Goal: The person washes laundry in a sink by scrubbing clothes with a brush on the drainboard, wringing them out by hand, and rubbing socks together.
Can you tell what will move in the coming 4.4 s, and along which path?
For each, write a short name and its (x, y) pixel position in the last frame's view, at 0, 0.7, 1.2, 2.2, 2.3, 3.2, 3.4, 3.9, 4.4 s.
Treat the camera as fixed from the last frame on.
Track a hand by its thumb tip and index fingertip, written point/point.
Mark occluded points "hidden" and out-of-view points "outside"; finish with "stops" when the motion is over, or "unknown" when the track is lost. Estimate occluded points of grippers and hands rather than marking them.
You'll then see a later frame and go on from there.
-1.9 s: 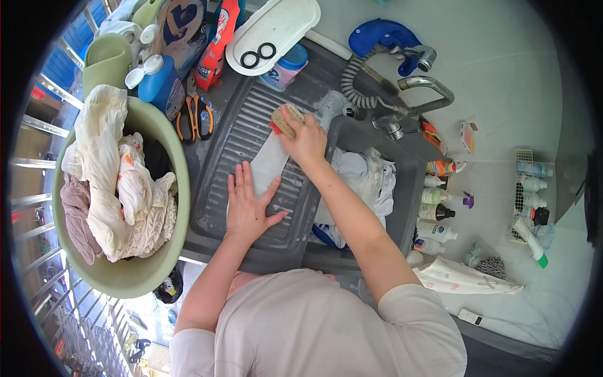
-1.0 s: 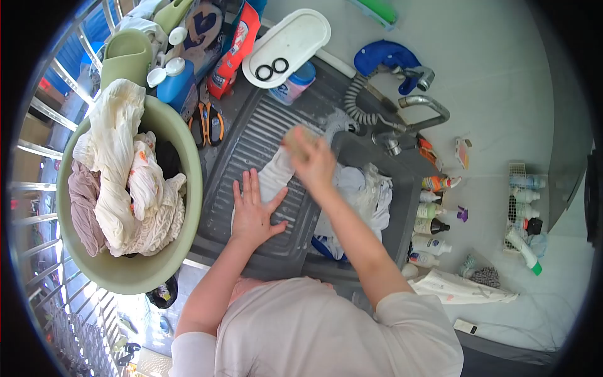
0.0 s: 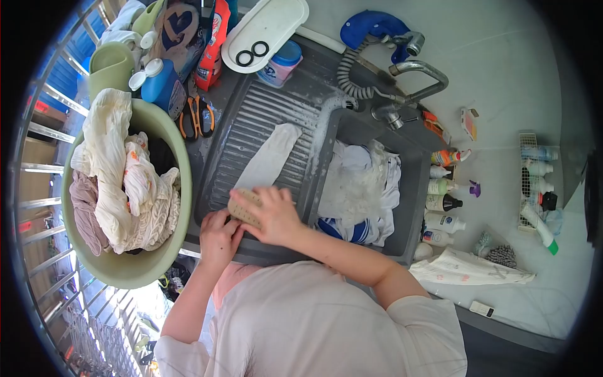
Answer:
tan scrub brush with orange bristles: (245, 207) (272, 147) (237, 204) (316, 148) (315, 148) (324, 134) stops
white sock: (267, 162) (256, 184) (272, 162) (286, 151) (280, 158) (275, 173) (277, 172) (277, 166) (283, 168)
left hand: (242, 228)/(241, 220) (228, 224)/(227, 222) (224, 222)/(220, 218) (279, 165)/(276, 164) (271, 171)/(267, 171) (273, 165)/(274, 162) (277, 170)/(278, 164) (250, 170)/(257, 161) (262, 163)/(270, 163)
right hand: (252, 221)/(235, 195) (275, 161)/(270, 136) (245, 199)/(236, 180) (312, 140)/(324, 126) (316, 136)/(317, 130) (298, 156)/(288, 157) (283, 165)/(278, 159) (313, 152)/(304, 153) (300, 151)/(294, 151)

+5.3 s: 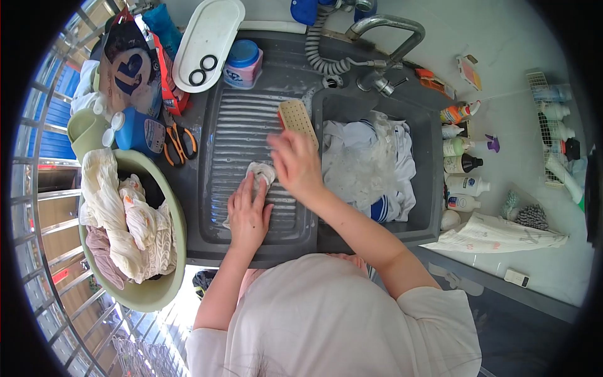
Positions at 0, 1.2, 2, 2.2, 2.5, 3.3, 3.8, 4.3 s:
tan scrub brush with orange bristles: (297, 123) (256, 181) (257, 177) (259, 144) (256, 150) (252, 163) (260, 151) (256, 181)
white sock: (260, 177) (245, 204) (255, 194) (258, 183) (258, 182) (256, 189) (257, 184) (251, 196)
left hand: (269, 205)/(263, 180) (278, 224)/(270, 188) (280, 223)/(271, 185) (281, 221)/(270, 183) (280, 221)/(271, 184) (278, 218)/(271, 186) stops
right hand: (271, 159)/(269, 134) (267, 190)/(250, 177) (266, 186)/(250, 169) (265, 155)/(254, 136) (262, 165)/(251, 144) (266, 166)/(255, 142) (260, 161)/(249, 137) (260, 189)/(244, 173)

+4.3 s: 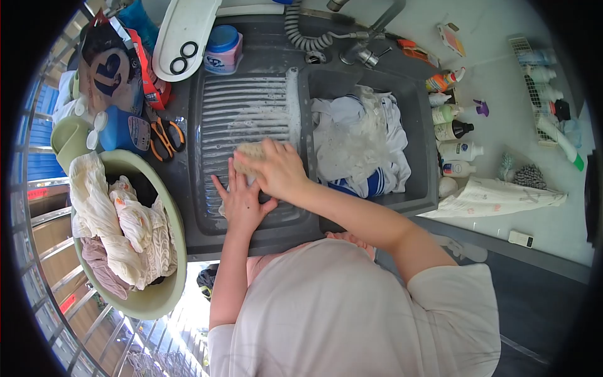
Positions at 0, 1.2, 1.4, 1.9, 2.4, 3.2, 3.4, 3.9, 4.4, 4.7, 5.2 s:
tan scrub brush with orange bristles: (251, 158) (279, 104) stops
white sock: (245, 181) (252, 164) (251, 162) (257, 177) (260, 175) (234, 204) (235, 202) (264, 170) (274, 168) (245, 191) (280, 173)
left hand: (274, 200)/(264, 171) (246, 174)/(243, 170) (249, 164)/(245, 165) (251, 163)/(255, 159) (232, 173)/(241, 161) (238, 154)/(255, 156) (233, 150)/(255, 157) (236, 138)/(257, 140) (258, 141)/(275, 146) (266, 140)/(280, 150) (275, 147)/(290, 157)
right hand: (255, 172)/(236, 156) (262, 143)/(260, 134) (257, 150)/(257, 145) (256, 164)/(253, 158) (271, 155)/(273, 151) (240, 164)/(253, 173) (234, 146)/(253, 152) (255, 135)/(264, 149) (253, 125)/(262, 138) (262, 120)/(271, 138) (270, 130)/(279, 141)

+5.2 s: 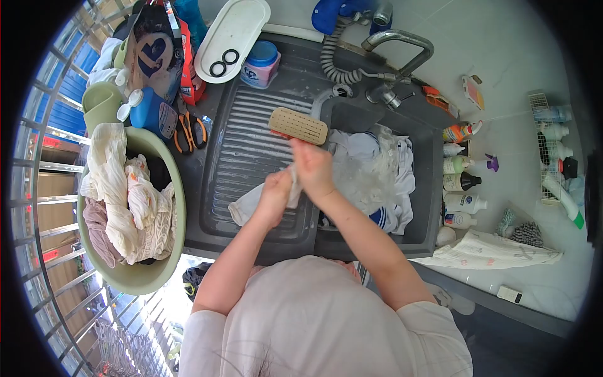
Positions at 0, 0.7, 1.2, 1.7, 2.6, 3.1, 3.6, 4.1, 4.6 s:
white sock: (288, 188) (290, 179) (293, 179) (299, 175) (297, 174) (291, 179) (297, 181) (295, 178) (301, 181)
left hand: (289, 164)/(300, 176) (276, 164)/(284, 170) (282, 172)/(288, 173) (286, 167)/(288, 169) (275, 163)/(282, 163) (269, 152)/(289, 167) (276, 153)/(291, 176) (277, 152)/(293, 173) (282, 162)/(298, 174)
right hand: (288, 147)/(294, 159) (293, 173)/(293, 168) (306, 162)/(307, 159) (314, 154)/(307, 157) (316, 159)/(314, 157) (292, 156)/(297, 155) (291, 165)/(295, 164) (291, 169)/(296, 168) (306, 167)/(307, 166)

